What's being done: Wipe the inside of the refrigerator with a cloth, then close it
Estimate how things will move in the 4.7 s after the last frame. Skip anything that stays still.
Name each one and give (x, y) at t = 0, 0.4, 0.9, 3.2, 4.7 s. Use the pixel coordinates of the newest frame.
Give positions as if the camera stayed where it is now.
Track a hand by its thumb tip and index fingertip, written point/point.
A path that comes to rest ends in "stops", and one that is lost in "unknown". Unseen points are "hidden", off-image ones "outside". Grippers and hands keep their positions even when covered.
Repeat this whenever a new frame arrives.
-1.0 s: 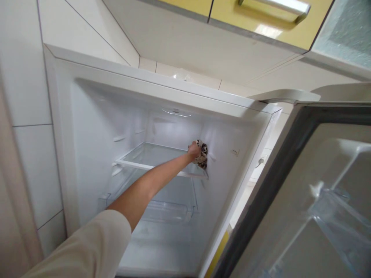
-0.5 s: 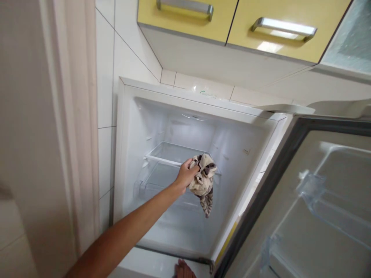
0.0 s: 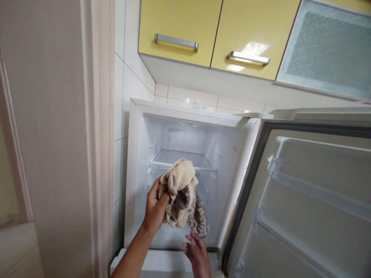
beige and brown patterned cloth: (183, 197) (175, 200) (178, 201) (172, 126) (158, 159)
left hand: (172, 188)/(169, 176) (162, 192)/(162, 177) unknown
right hand: (194, 241)/(191, 236) (207, 195)/(190, 186) (169, 223)/(176, 191) (180, 118)/(173, 119) (174, 151)/(167, 146)

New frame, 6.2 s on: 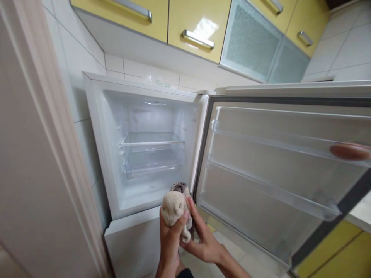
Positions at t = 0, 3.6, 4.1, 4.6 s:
beige and brown patterned cloth: (176, 208) hidden hidden outside
white refrigerator door: (278, 170) (164, 142) (169, 138) (167, 138)
right hand: (181, 243)/(185, 200) (81, 198)/(75, 172) (103, 178)/(90, 163) (140, 236)/(127, 224)

